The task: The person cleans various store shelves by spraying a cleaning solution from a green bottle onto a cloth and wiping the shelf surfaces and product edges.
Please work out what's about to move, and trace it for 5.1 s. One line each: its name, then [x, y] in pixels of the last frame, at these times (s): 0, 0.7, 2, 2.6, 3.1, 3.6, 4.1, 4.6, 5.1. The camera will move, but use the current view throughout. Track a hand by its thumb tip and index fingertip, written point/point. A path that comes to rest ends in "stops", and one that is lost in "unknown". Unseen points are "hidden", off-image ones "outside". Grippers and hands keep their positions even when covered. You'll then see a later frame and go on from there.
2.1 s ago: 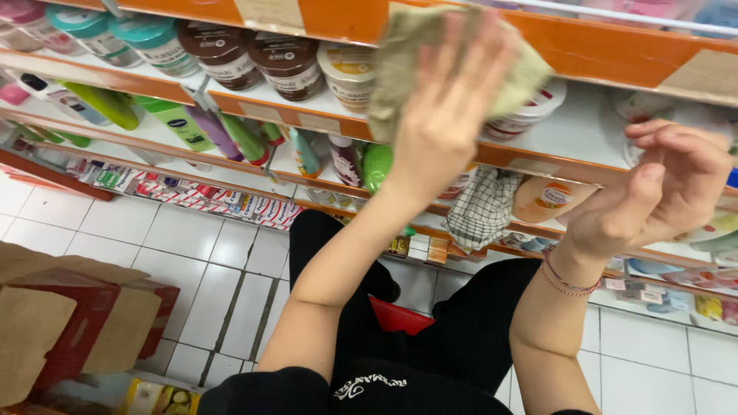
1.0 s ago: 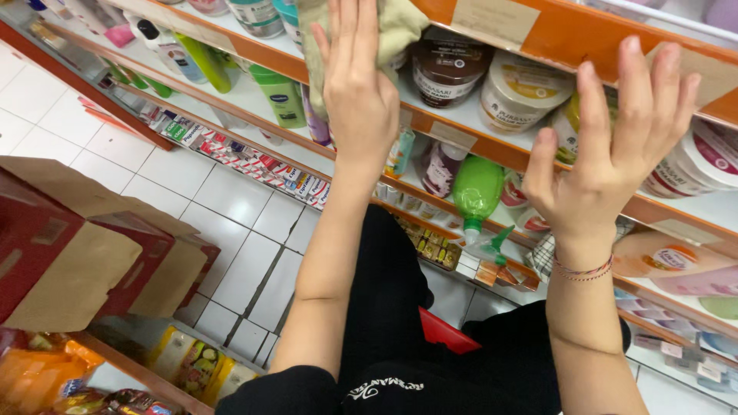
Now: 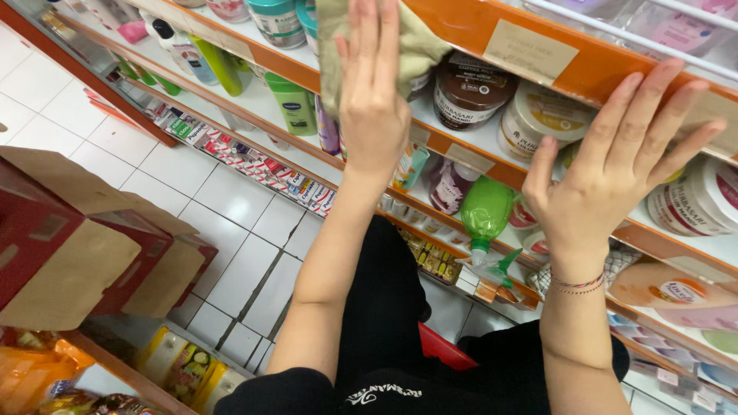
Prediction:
light green cloth: [375, 46] [439, 63] [726, 181] outside outside outside outside outside [635, 262]
left hand: [389, 79]/[404, 11] [441, 91]/[467, 25] outside outside outside outside outside outside [634, 290]/[685, 289]
right hand: [551, 145]/[637, 76] [602, 165]/[682, 119] outside outside outside outside outside outside outside

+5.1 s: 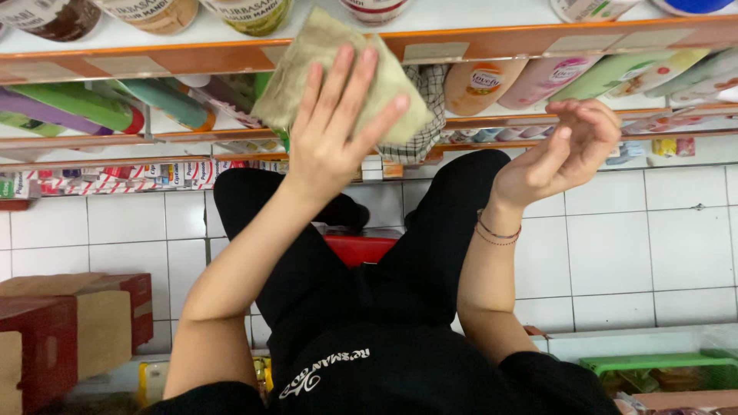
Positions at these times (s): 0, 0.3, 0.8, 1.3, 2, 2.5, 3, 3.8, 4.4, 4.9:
light green cloth: [340, 83] [353, 80] [480, 73] [561, 64] [299, 68] [162, 71] [104, 81] [4, 98] [123, 71] [252, 78]
left hand: [374, 112]/[395, 84] [365, 92]/[398, 55] [478, 97]/[532, 66] [567, 96]/[614, 59] [282, 69]/[291, 32] [140, 86]/[145, 62] unknown
right hand: [566, 125]/[578, 111] [561, 128]/[573, 114] [582, 135]/[594, 121] [621, 141]/[638, 125] [467, 110]/[466, 95] [319, 92]/[321, 79] [251, 77]/[255, 63] [209, 79]/[145, 18] [191, 103]/[149, 64] [329, 160]/[326, 132]

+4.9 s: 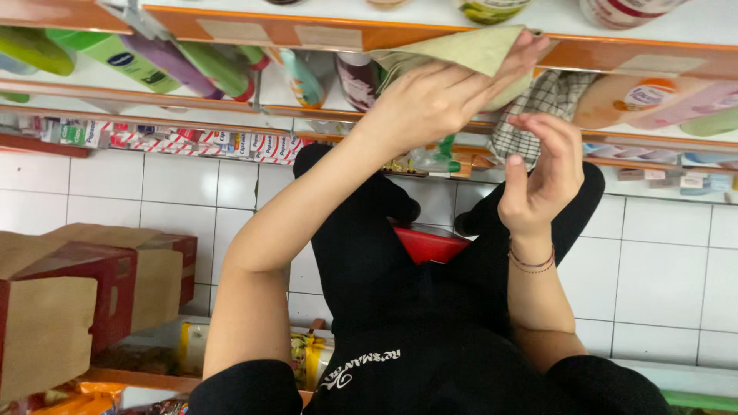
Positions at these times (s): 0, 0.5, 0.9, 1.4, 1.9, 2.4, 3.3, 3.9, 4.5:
light green cloth: [461, 60] [700, 76] outside outside outside outside outside outside outside
left hand: [471, 81]/[528, 46] [656, 105]/outside outside outside outside outside outside outside [723, 114]/outside
right hand: [515, 150]/[530, 121] [667, 190]/[695, 172] [712, 200]/[737, 184] [727, 204]/outside [722, 207]/outside [716, 211]/outside [721, 212]/outside [717, 210]/[737, 193] [724, 207]/outside

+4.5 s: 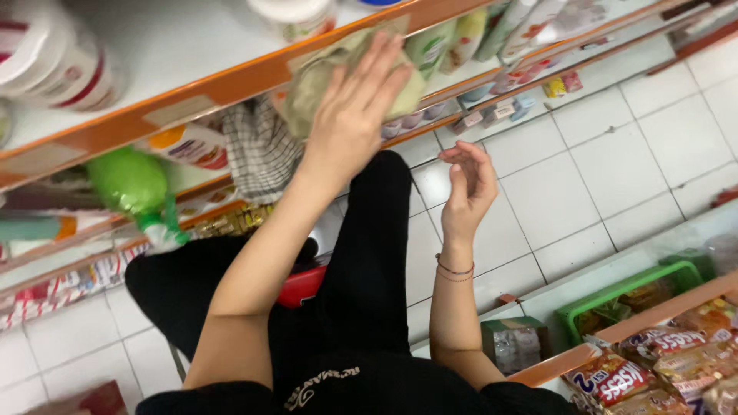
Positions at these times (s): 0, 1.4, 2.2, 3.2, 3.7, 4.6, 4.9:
light green cloth: [349, 81] [315, 207] [244, 154] [240, 159] stops
black and white checkered cloth: [261, 150] [215, 220] outside [181, 133] [318, 84] [487, 19] [496, 22]
left hand: [374, 101]/[405, 63] [274, 242]/[205, 211] [104, 269]/[90, 277] [248, 138]/[256, 107] [356, 99]/[377, 62] [517, 36]/outside [537, 21]/outside
right hand: [454, 165]/[458, 144] [339, 201]/[342, 180] [272, 154]/[283, 127] [344, 140]/[348, 122] [411, 131]/[424, 112] [452, 124]/[467, 118] [447, 124]/[465, 119]

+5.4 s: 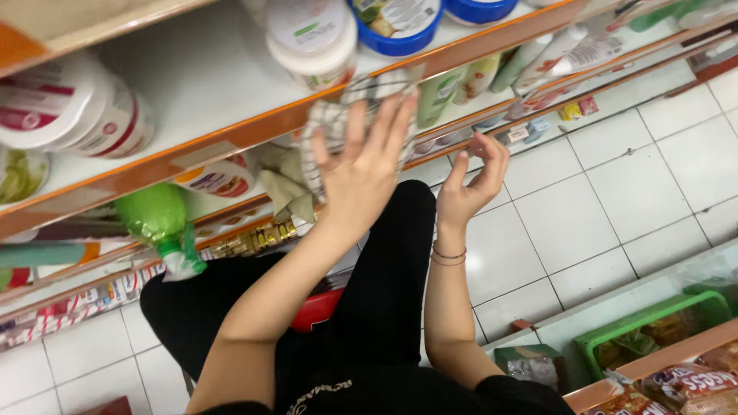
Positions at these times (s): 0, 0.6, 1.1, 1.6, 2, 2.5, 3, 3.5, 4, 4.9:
black and white checkered cloth: [360, 129] [256, 172] [138, 215] [7, 270] outside outside outside outside outside outside
left hand: [386, 142]/[408, 95] [282, 167]/[287, 141] [167, 198]/[161, 176] [43, 261]/outside outside outside outside outside outside outside
right hand: [463, 152]/[475, 137] [409, 154]/[414, 136] [327, 182]/[323, 166] [188, 203]/[175, 188] [33, 246]/[7, 231] outside outside outside outside outside

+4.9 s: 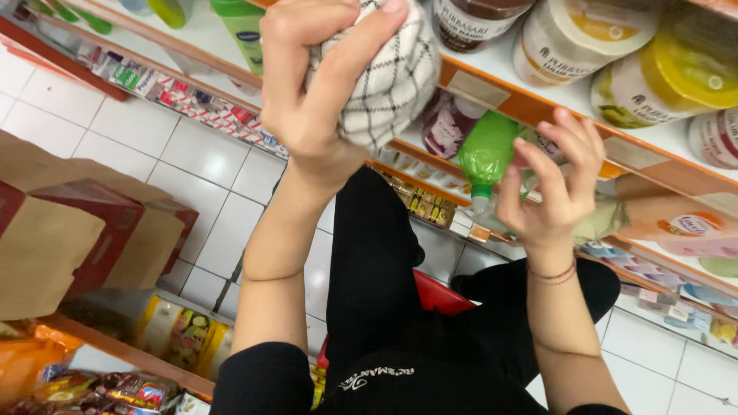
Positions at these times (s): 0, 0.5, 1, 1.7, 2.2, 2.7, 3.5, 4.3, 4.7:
black and white checkered cloth: [375, 71] [481, 23] [589, 70] outside outside outside outside outside outside
left hand: [397, 76]/[385, 21] [488, 36]/outside [625, 111]/[719, 80] outside outside outside outside outside outside
right hand: [517, 164]/[520, 144] [711, 170]/outside outside outside outside outside outside outside outside

